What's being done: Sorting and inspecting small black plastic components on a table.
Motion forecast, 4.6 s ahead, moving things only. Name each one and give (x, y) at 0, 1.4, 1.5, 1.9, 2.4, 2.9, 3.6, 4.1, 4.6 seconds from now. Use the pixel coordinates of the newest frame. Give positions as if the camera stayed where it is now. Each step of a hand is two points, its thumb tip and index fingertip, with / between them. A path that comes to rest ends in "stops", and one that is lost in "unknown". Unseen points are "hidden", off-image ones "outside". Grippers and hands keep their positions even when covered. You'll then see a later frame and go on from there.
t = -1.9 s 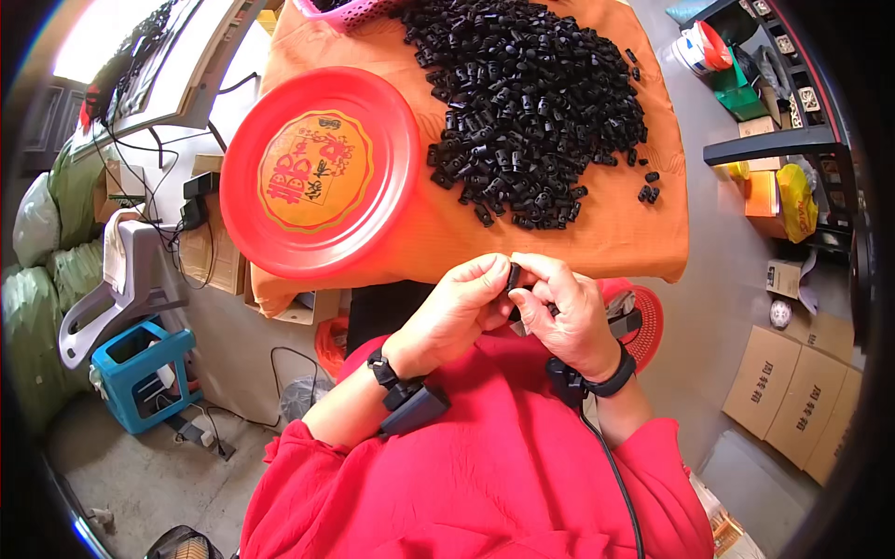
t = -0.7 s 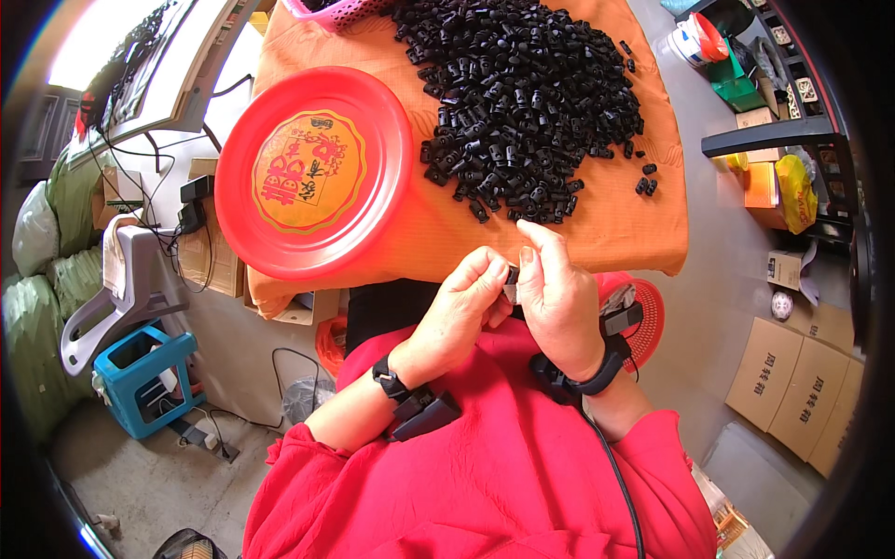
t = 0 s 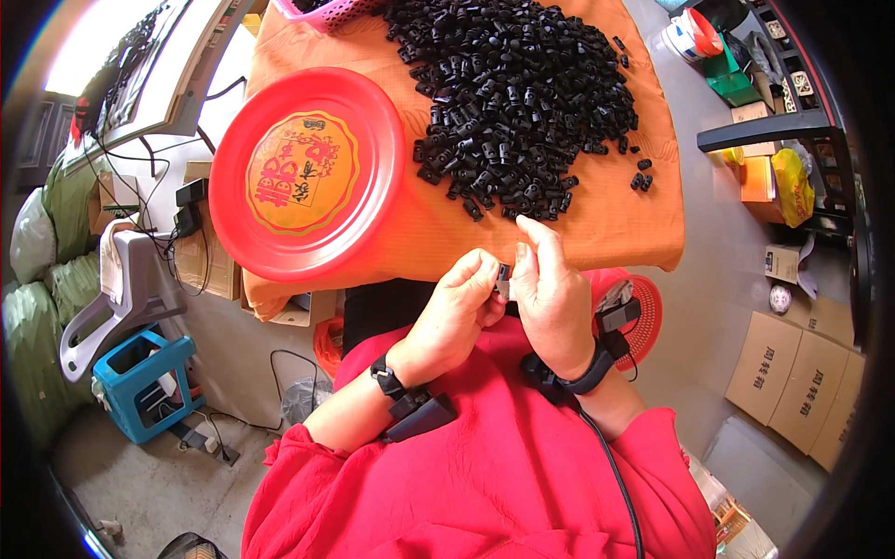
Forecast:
small metal blade tool: (505, 289) (529, 284) (520, 296) (507, 315) (506, 293) stops
right hand: (520, 252)/(525, 224) (538, 240)/(532, 227) (530, 250)/(524, 236) (505, 276)/(502, 261) (516, 254)/(519, 244) (517, 255)/(520, 247) stops

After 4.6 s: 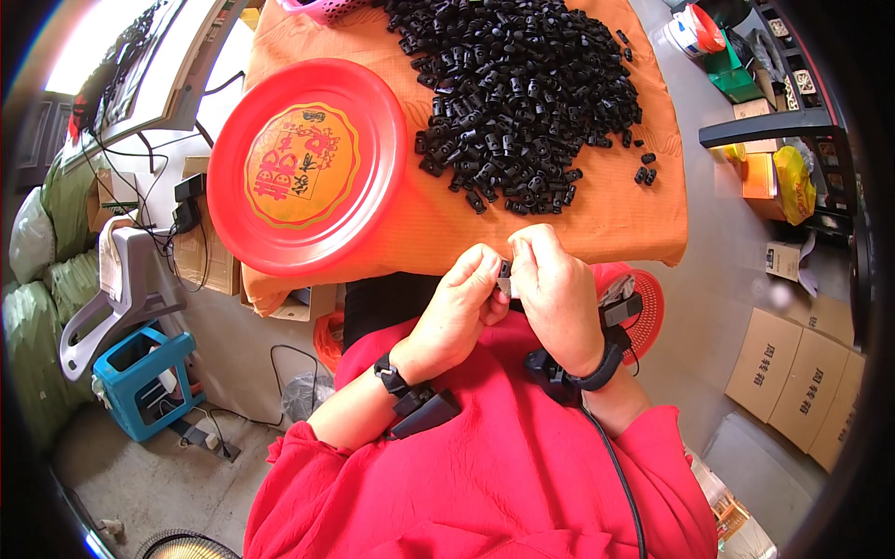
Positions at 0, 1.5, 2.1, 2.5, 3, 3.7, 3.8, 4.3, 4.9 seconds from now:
small black plastic component: (503, 270) (484, 284) (494, 285) (491, 273) (502, 295) (504, 333) (505, 336) (507, 335) (507, 322)
small metal blade tool: (505, 285) (549, 250) (509, 317) (508, 314) (525, 337) (526, 368) (526, 368) (528, 366) (506, 340)
left hand: (493, 256)/(496, 274) (482, 270)/(487, 292) (490, 263)/(496, 289) (483, 257)/(498, 271) (486, 275)/(505, 289) (494, 313)/(509, 328) (495, 316)/(510, 328) (496, 317)/(510, 323) (494, 308)/(505, 323)
right hand: (519, 246)/(523, 245) (559, 213)/(555, 211) (506, 273)/(508, 275) (505, 265)/(503, 256) (511, 291)/(502, 278) (516, 325)/(509, 319) (520, 325)/(510, 320) (523, 323)/(513, 319) (521, 308)/(525, 284)

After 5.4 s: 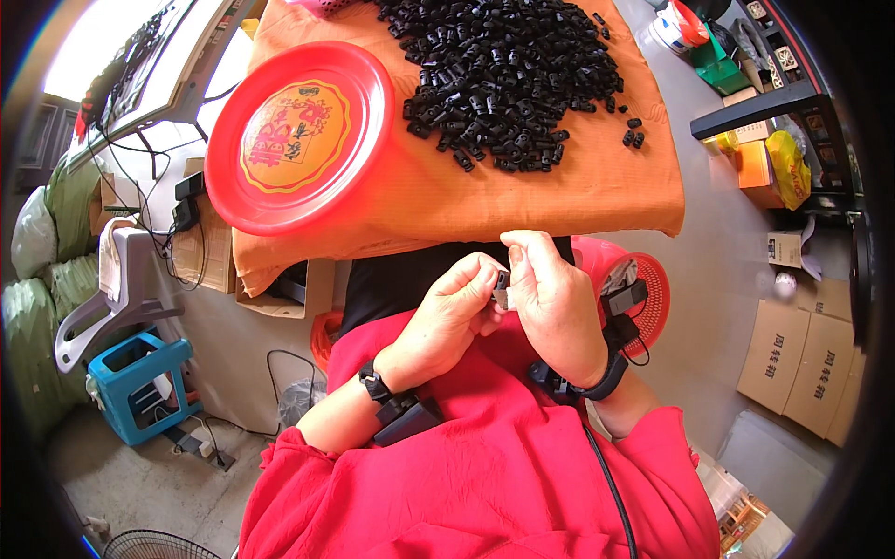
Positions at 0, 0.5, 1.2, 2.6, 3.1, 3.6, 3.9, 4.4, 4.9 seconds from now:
small black plastic component: (502, 279) (501, 278) (502, 281) (499, 272) (501, 266) stops
small metal blade tool: (502, 298) (501, 295) (538, 287) (521, 303) (523, 324) (514, 316) (511, 325) (521, 302) (501, 278)
left hand: (488, 266)/(499, 282) (486, 267)/(497, 282) (497, 264)/(507, 283) (494, 248)/(506, 264) (489, 236)/(506, 259) (474, 235)/(502, 253) (476, 239)/(501, 259) (483, 247)/(496, 259) (484, 251)/(499, 258)
right hand: (514, 258)/(514, 241) (515, 259)/(516, 243) (554, 239)/(550, 229) (514, 254)/(512, 257) (511, 278)/(508, 253) (508, 275)/(523, 259) (495, 290)/(503, 244) (524, 252)/(523, 220) (511, 237)/(516, 212)

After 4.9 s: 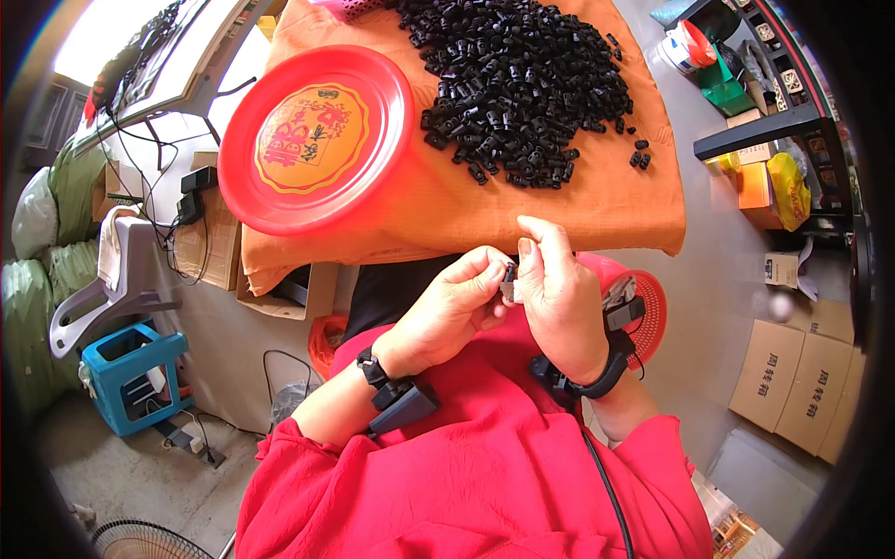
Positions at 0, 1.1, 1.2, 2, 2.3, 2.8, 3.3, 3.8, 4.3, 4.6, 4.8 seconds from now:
small black plastic component: (510, 273) (513, 277) (513, 277) (511, 275) (507, 281) (506, 275) (458, 209) (330, 143) (325, 137) stops
small metal blade tool: (509, 291) (511, 295) (511, 295) (511, 292) (522, 282) (528, 306) (537, 292) (551, 247) stops
small black plastic component: hidden hidden hidden hidden hidden hidden hidden hidden hidden (489, 180) (508, 192)
left hand: (495, 263)/(508, 271) (499, 268)/(506, 276) (499, 269)/(507, 276) (499, 265)/(506, 276) (499, 265)/(506, 276) (498, 264)/(504, 277) (453, 216)/(451, 220) (340, 137)/(326, 107) (492, 190)/(463, 177) (489, 193)/(472, 178) (500, 194)/(500, 199)
right hand: (521, 251)/(527, 227) (524, 255)/(527, 234) (524, 254)/(526, 234) (528, 257)/(531, 234) (541, 243)/(544, 225) (525, 263)/(526, 251) (531, 248)/(525, 245) (551, 206)/(544, 206) (551, 209)/(543, 208) (548, 206)/(541, 204) (539, 203)/(529, 186)

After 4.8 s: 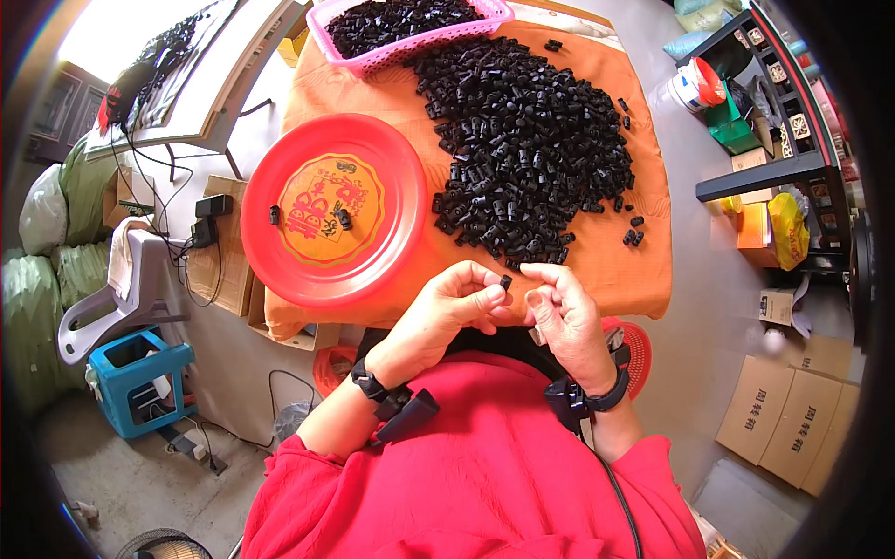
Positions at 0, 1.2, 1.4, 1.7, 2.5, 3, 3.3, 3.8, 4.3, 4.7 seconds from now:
small metal blade tool: (537, 335) (530, 354) (520, 359) (520, 359) (522, 329) (504, 319) (503, 319) (502, 318) (501, 318) (513, 313)
small black plastic component: (505, 282) (511, 312) (508, 308) (509, 308) (501, 305) stops
left hand: (498, 286)/(498, 286) (498, 298)/(515, 308) (495, 291)/(516, 300) (495, 295)/(515, 303) (492, 289)/(504, 305) stops
right hand: (531, 294)/(525, 275) (514, 320)/(514, 291) (507, 330)/(513, 289) (511, 328)/(513, 287) (524, 295)/(522, 265) (518, 288)/(520, 260) (517, 288)/(517, 263) (514, 290)/(515, 267) (516, 289)/(521, 267) (525, 282)/(521, 268)

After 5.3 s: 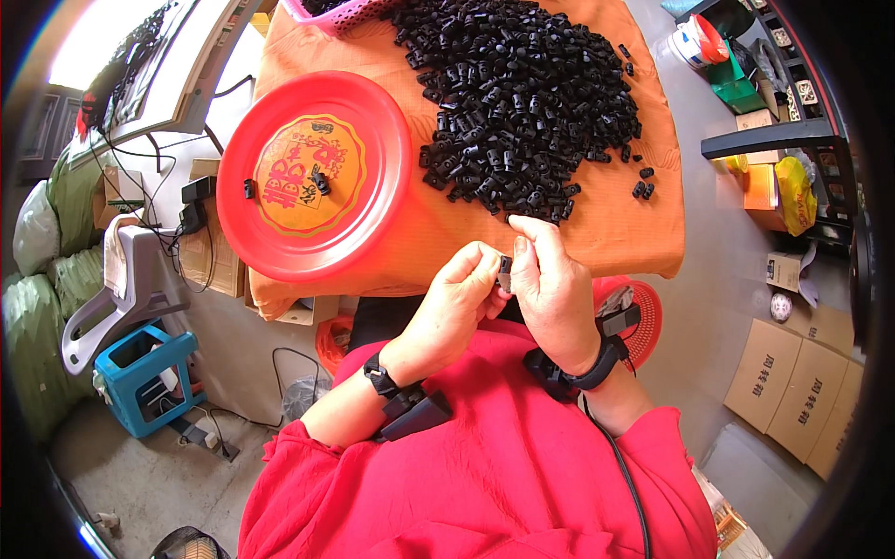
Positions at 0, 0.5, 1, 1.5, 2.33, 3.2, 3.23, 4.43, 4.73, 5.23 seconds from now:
small metal blade tool: (505, 281) (504, 282) (535, 271) (515, 300) (536, 285) (531, 294) (533, 295) (529, 307) (531, 305) (514, 286)
small black plastic component: hidden hidden hidden hidden (468, 194) (519, 252) (520, 252) (515, 278) (513, 272) (513, 269)
left hand: (492, 253)/(500, 268) (492, 257)/(501, 269) (491, 261)/(499, 277) (490, 260)/(498, 275) (487, 200)/(473, 193) (517, 252)/(512, 251) (517, 255)/(511, 254) (504, 259)/(514, 272) stops
right hand: (519, 246)/(521, 222) (518, 248)/(519, 223) (549, 233)/(550, 211) (512, 261)/(513, 250) (537, 247)/(534, 246) (529, 255)/(525, 242) (530, 256)/(525, 243) (525, 264)/(520, 262) (530, 258)/(523, 258) (527, 246)/(527, 234)

